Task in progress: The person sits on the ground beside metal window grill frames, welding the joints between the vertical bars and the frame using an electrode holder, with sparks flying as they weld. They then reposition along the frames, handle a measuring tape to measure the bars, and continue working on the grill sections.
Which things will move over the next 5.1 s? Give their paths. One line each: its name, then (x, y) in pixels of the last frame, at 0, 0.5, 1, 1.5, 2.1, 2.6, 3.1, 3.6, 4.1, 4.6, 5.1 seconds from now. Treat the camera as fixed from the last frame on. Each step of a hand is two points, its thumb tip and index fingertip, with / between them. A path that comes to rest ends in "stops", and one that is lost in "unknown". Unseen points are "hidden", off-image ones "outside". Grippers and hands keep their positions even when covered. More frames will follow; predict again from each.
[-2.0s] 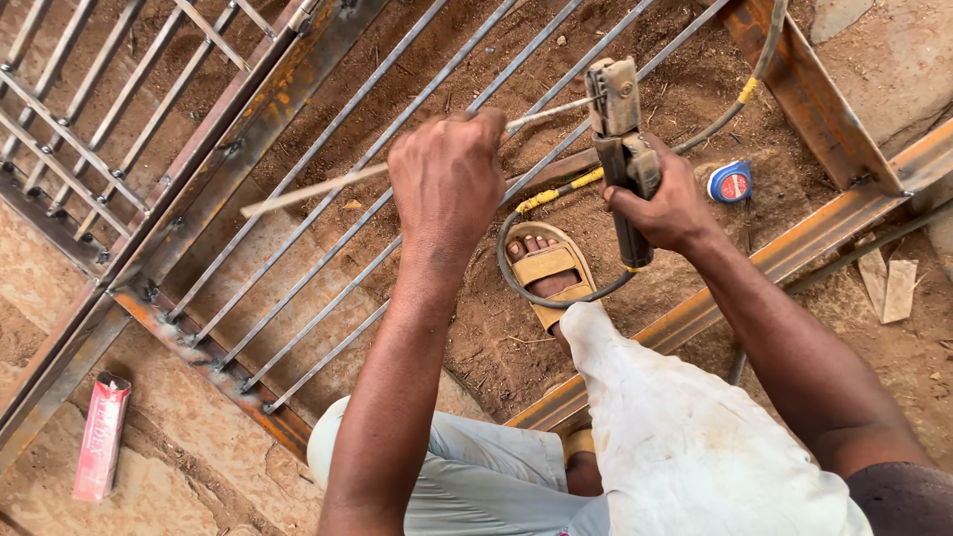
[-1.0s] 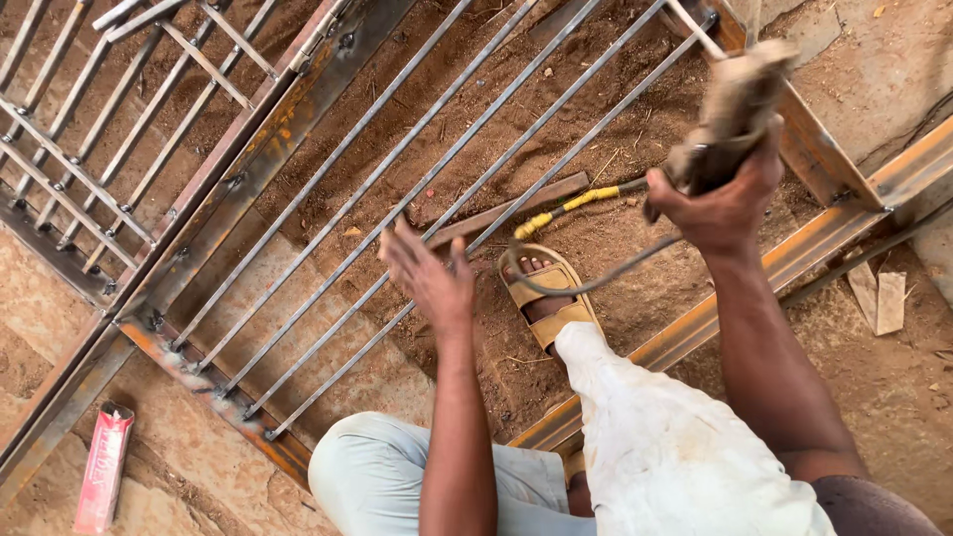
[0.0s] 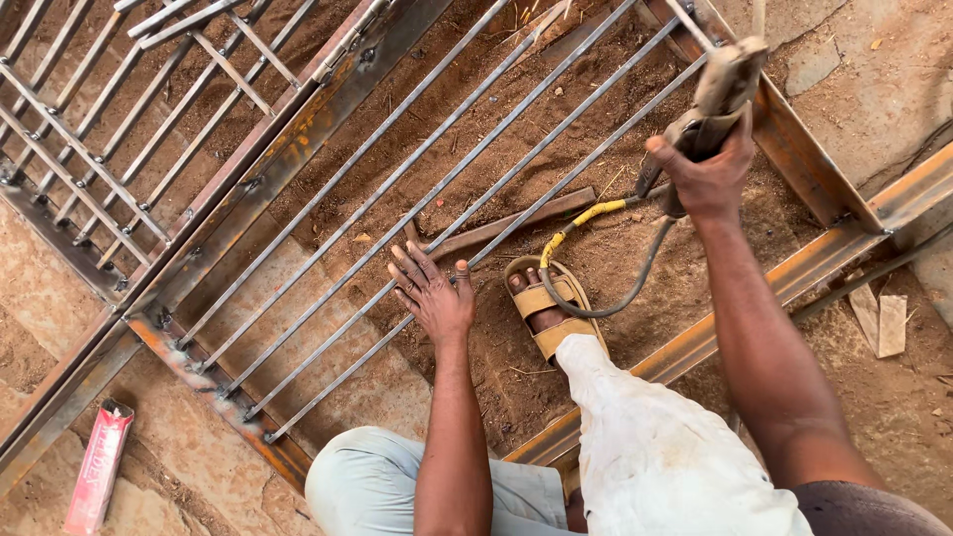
welding electrode holder: (712, 119) (631, 128) (633, 127) (642, 122) (641, 119) (649, 116) (662, 109) (662, 108) (664, 102) (667, 100) (701, 93)
thin welding rod: (688, 22) (614, 43) (615, 38) (621, 36) (620, 34) (627, 35) (641, 30) (638, 29) (641, 26) (642, 24) (687, 10)
right hand: (647, 140)/(701, 100) (613, 147)/(650, 122) (613, 144)/(651, 121) (613, 140)/(653, 113) (608, 145)/(650, 112) (611, 143)/(654, 111) (616, 140)/(663, 109) (613, 137)/(662, 101) (614, 135)/(661, 93) (615, 132)/(663, 93) (643, 122)/(684, 87)

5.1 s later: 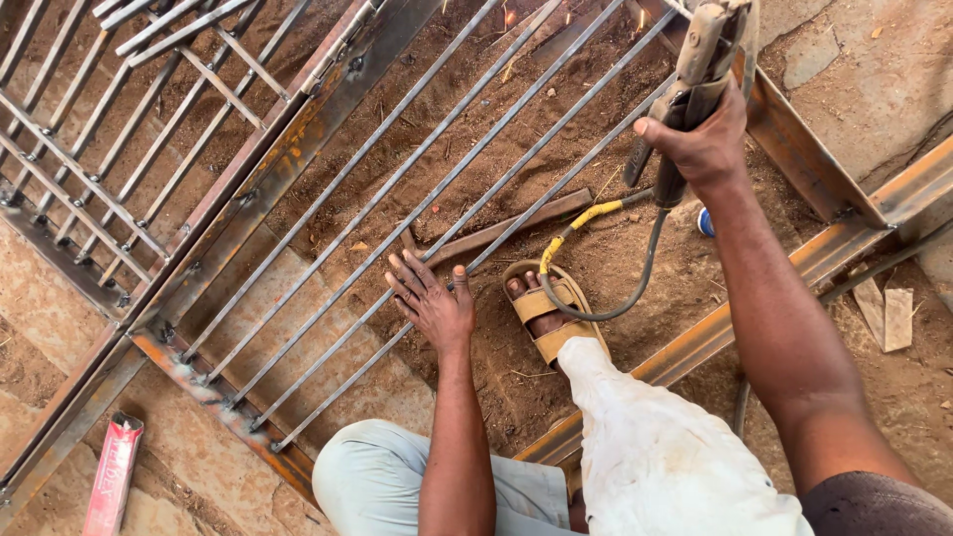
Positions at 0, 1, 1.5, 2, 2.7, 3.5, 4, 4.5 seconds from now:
welding electrode holder: (694, 92) hidden hidden outside outside stops
left hand: (463, 268)/(405, 253) (463, 267)/(407, 254) (469, 267)/(409, 255) (472, 270)/(411, 258) (490, 281)/(418, 267) (499, 285)/(428, 271) (502, 280)/(435, 268) (492, 255)/(425, 248)

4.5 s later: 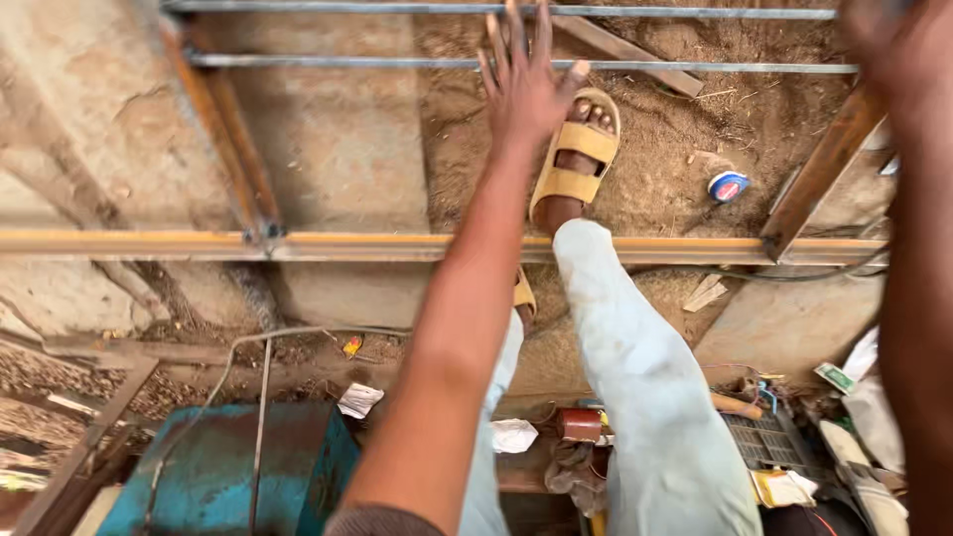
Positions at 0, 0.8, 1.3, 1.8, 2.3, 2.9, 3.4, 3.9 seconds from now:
square steel bar: hidden hidden hidden hidden hidden (491, 95) (538, 74) (574, 59)
square steel bar: hidden hidden hidden hidden hidden (463, 149) (514, 161) (514, 161)
square steel bar: hidden hidden hidden hidden hidden (450, 152) (505, 167) (505, 167)
left hand: (590, 60)/outside (540, 263)/(519, 241) (543, 301)/(524, 278) (503, 280)/(490, 261) (416, 166)/(442, 147) (429, 152)/(438, 146) (437, 160)/(430, 164) (414, 171)/(426, 161)
right hand: (847, 34)/(892, 18) (596, 228)/(602, 208) (578, 205)/(592, 181) (578, 206)/(595, 187) (570, 182)/(585, 165) (568, 147)/(582, 141) (585, 116)/(585, 114) (576, 87)/(582, 82)

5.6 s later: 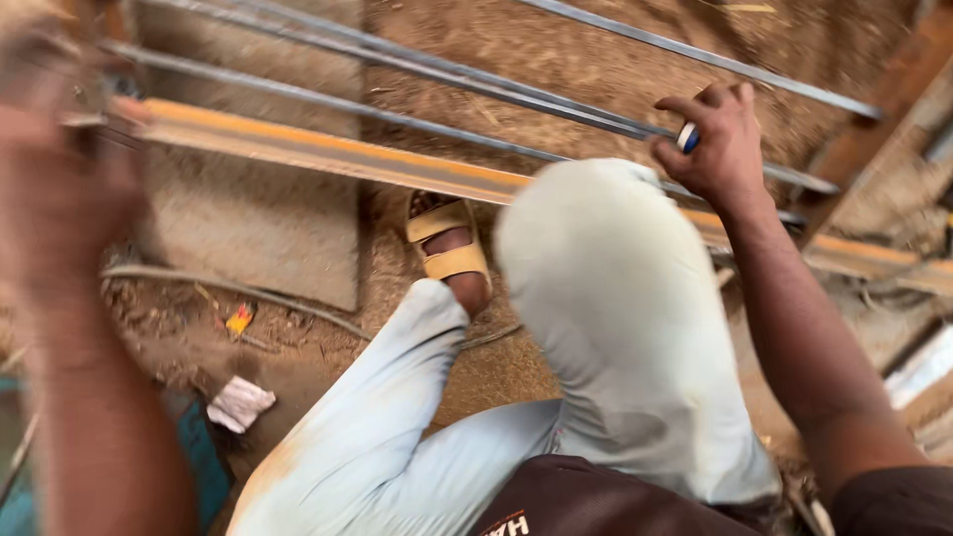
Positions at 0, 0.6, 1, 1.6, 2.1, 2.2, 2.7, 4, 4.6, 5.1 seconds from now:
blue and white tape measure: (689, 137) (655, 140) (557, 119) (342, 76) (241, 111) (305, 106) (241, 182) outside outside outside
square steel bar: (670, 45) (670, 45) (670, 45) (670, 45) (670, 45) (670, 45) (670, 45) outside stops
square steel bar: (521, 92) (521, 92) (538, 47) outside stops
square steel bar: (509, 98) (503, 84) (373, 66) stops
left hand: (163, 131)/(136, 106) (353, 220)/(341, 205) (341, 211)/(329, 197) (299, 167)/(290, 130) (294, 105)/(313, 90) (351, 100)/(346, 104) (285, 162)/(277, 150) outside outside outside
right hand: (664, 142)/(669, 119) (646, 141)/(653, 133) (649, 99)/(653, 77) (381, 98)/(343, 71) (300, 85)/(273, 66) (344, 81)/(343, 77) outside outside outside outside

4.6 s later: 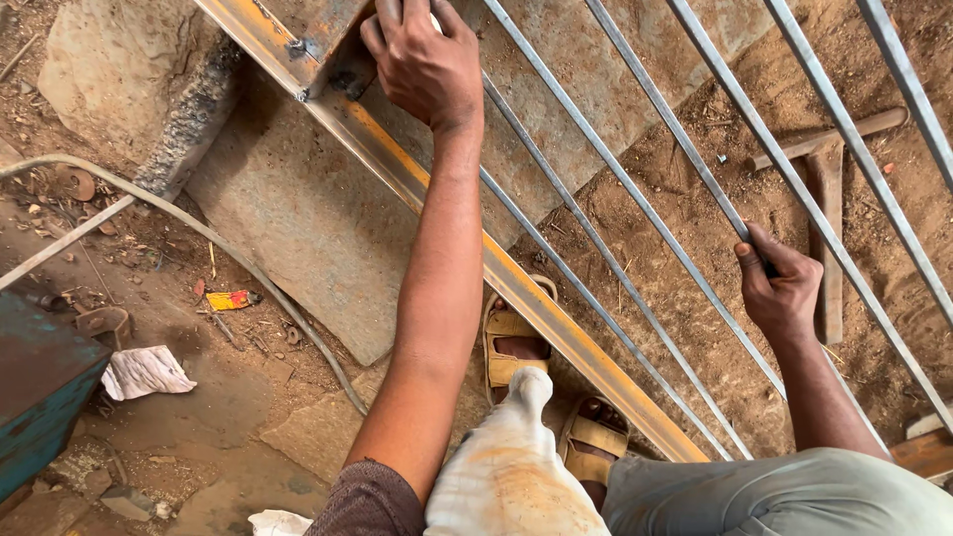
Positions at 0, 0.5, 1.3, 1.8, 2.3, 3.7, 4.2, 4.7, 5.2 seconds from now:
blue and white tape measure: (433, 22) (435, 22) (433, 17) (387, 53) (389, 44) (394, 45) (346, 87) (363, 77) (374, 79)
square steel bar: (640, 201) (640, 201) (640, 201) (652, 206) (663, 203) (648, 194) stops
square steel bar: (581, 216) (581, 216) (581, 216) (581, 216) (581, 216) (581, 216) (591, 226) (597, 224) (602, 219)
left hand: outside outside outside (385, 29)/(374, 19) (389, 21)/(382, 46) (393, 18)/(379, 37) (354, 73)/(340, 59) (359, 59)/(333, 68) (369, 62)/(370, 90)
right hand: (740, 242)/(745, 228) (737, 246)/(742, 233) (736, 245)/(744, 222) (670, 243)/(672, 216) (682, 236)/(680, 216) (678, 240)/(677, 221) (645, 264)/(648, 231) (633, 263)/(628, 241) (641, 263)/(636, 239)

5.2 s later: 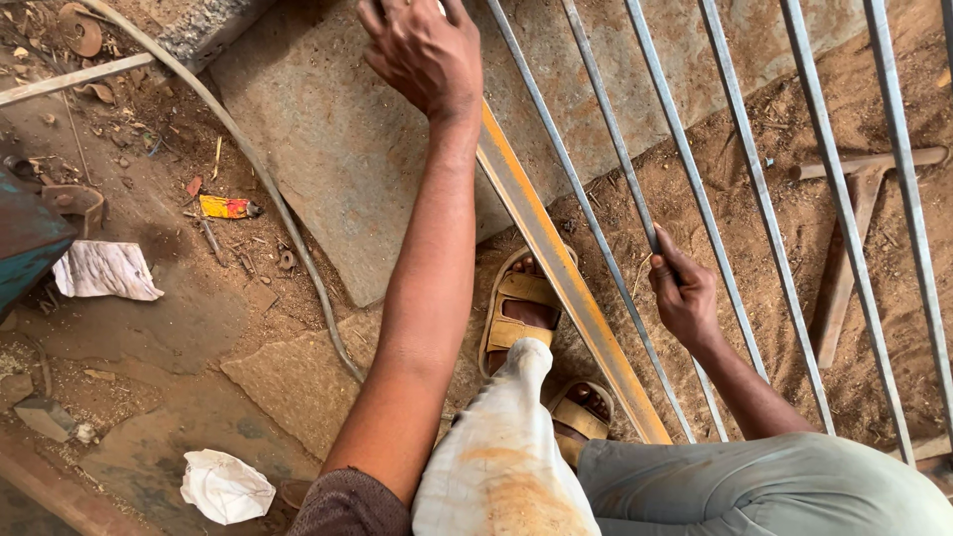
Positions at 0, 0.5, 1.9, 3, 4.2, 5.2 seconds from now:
blue and white tape measure: (439, 7) (443, 10) (444, 8) (441, 7) (382, 52) hidden
square steel bar: (640, 201) (637, 203) (641, 198) (641, 198) (641, 194) (638, 181)
left hand: outside/(432, 19) outside/(433, 17) outside/(434, 16) outside/(429, 9) (385, 38)/(377, 28) (388, 26)/(364, 38)
right hand: (657, 261)/(656, 237) (656, 262)/(655, 239) (661, 262)/(659, 237) (661, 257)/(659, 233) (629, 259)/(633, 228) (605, 252)/(611, 233)

